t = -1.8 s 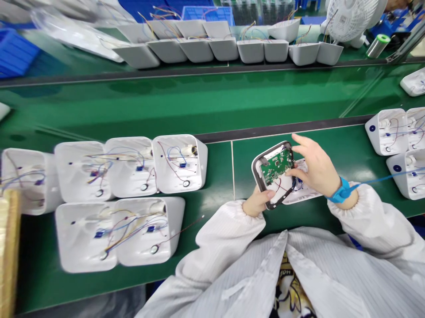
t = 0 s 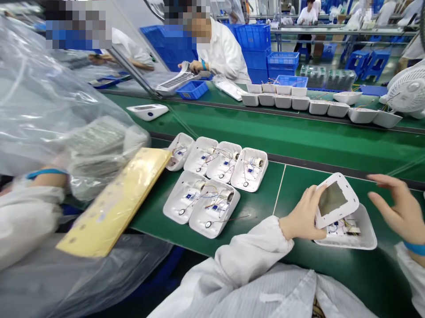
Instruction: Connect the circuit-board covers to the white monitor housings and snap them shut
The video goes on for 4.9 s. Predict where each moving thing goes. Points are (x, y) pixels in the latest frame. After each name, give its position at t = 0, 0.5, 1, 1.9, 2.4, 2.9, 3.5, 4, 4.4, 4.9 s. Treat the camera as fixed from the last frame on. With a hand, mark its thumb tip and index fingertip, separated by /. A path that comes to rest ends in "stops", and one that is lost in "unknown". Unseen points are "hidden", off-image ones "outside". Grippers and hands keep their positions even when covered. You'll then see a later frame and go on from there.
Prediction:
white display cover with circuit board: (335, 201) (326, 202) (328, 198) (330, 198) (330, 200) (332, 202) (334, 205) (336, 213) (337, 229) (341, 231)
white monitor housing with wires: (347, 230) (347, 230) (347, 230) (347, 230) (347, 230) (347, 230) (347, 230) (347, 230) (362, 242) (347, 236)
left hand: (330, 237)/(329, 185) (329, 241)/(323, 186) (321, 225)/(329, 194) (323, 225)/(333, 200) (322, 228)/(333, 200) unknown
right hand: (362, 197)/(362, 184) (335, 205)/(335, 210) (331, 203)/(330, 208) (333, 203)/(331, 209) (330, 203)/(331, 210) (330, 222)/(335, 219) (332, 222)/(330, 221) (332, 214)/(334, 214) (344, 216)/(338, 213) (368, 218)/(351, 223)

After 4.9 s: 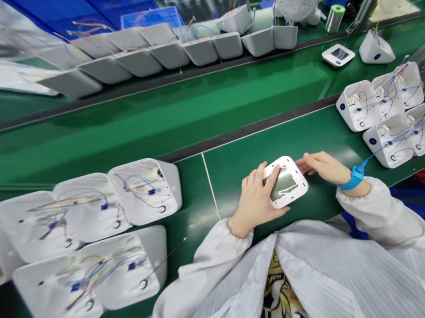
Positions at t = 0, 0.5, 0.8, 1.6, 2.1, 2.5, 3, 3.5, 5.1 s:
white display cover with circuit board: (286, 182) (263, 180) (261, 176) (262, 182) (234, 191) (236, 198) (243, 180) (229, 191) hidden
white monitor housing with wires: (286, 188) (267, 185) (264, 182) (272, 183) (262, 185) (257, 191) (249, 185) (237, 195) hidden
left hand: (287, 207)/(278, 165) (261, 164)/(240, 143) (253, 148)/(246, 140) (266, 161)/(245, 151) (270, 153)/(245, 139) (290, 193)/(261, 152) (290, 193)/(275, 161) (289, 195)/(264, 155) (245, 162)/(208, 143)
right hand: (298, 159)/(291, 170) (280, 179)/(273, 157) (279, 177)/(270, 154) (275, 145)/(275, 147) (274, 137)/(281, 145) (271, 168)/(267, 143) (264, 197)/(242, 174) (243, 158)/(234, 135) unknown

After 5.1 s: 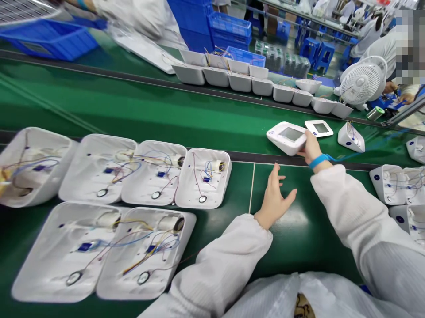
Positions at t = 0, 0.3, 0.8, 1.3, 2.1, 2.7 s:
white display cover with circuit board: (319, 129) (314, 127) (299, 155) (304, 183) (276, 174) (306, 200)
white monitor housing with wires: (351, 138) (351, 138) (351, 138) (351, 138) (320, 142) (336, 218)
left hand: (295, 190)/(276, 163) (296, 192)/(287, 169) (297, 187)/(290, 172) (274, 180)/(313, 188) (273, 179)/(277, 165) (286, 205)/(291, 182)

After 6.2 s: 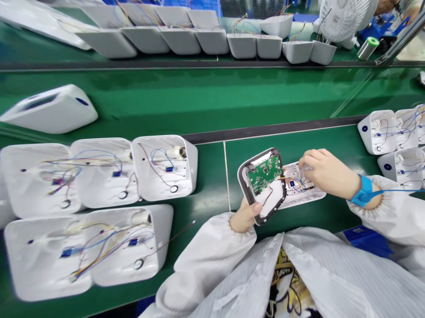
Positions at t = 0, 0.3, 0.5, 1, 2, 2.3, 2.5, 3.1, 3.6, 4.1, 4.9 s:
white display cover with circuit board: (263, 185) (260, 184) (260, 183) (262, 185) (262, 184) (262, 183) (262, 183) (269, 183) (278, 182) (303, 210) (287, 169)
left hand: (258, 203)/(273, 178) (256, 195)/(272, 173) (257, 195)/(273, 175) (264, 201)/(275, 174) (263, 211)/(275, 188) (263, 211)/(277, 190) (261, 210)/(273, 187) unknown
right hand: (304, 176)/(306, 178) (301, 184)/(301, 185) (307, 183)/(302, 185) (301, 195)/(301, 197) (268, 200)/(270, 201) (269, 198)/(271, 202) (270, 196)/(271, 201) (271, 191)/(275, 187) (276, 191)/(272, 167) (326, 149)/(314, 147) (310, 158)/(301, 167)

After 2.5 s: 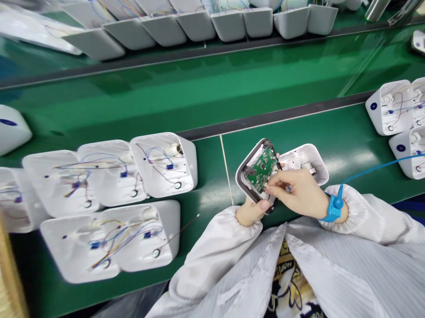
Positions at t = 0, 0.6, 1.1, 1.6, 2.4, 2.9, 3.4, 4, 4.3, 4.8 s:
white display cover with circuit board: (260, 174) (266, 174) (273, 173) (301, 201) (284, 158) (268, 160) (269, 151) (268, 151) (271, 150) (272, 151)
right hand: (267, 188)/(269, 192) (266, 183)/(271, 178) (271, 182)/(264, 157) (323, 133)/(311, 132) (304, 145)/(298, 155) (286, 153)/(288, 154) stops

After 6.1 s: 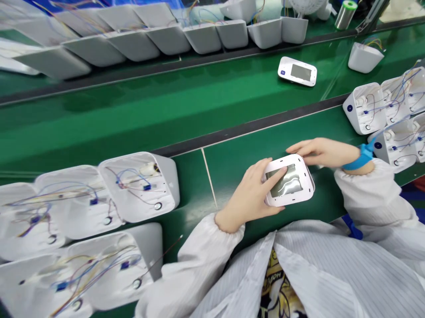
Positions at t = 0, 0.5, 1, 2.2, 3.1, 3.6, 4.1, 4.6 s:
white display cover with circuit board: (288, 180) (288, 177) (272, 177) (278, 165) (277, 167) (282, 170) (287, 168) (288, 164)
white monitor housing with wires: (293, 184) (288, 183) (272, 185) (277, 173) (276, 173) (281, 178) (287, 176) (288, 172)
left hand: (283, 206)/(286, 167) (298, 207)/(286, 160) (272, 177)/(240, 151) (277, 143)/(264, 124) (298, 193)/(271, 155) (294, 191)/(270, 157) (292, 187)/(266, 151) (293, 186)/(267, 150)
right hand: (297, 159)/(289, 159) (305, 158)/(297, 168) (283, 180)/(279, 153) (288, 143)/(300, 152) (274, 193)/(251, 171) (265, 178)/(245, 159) (253, 138)/(253, 115) (249, 131)/(261, 119)

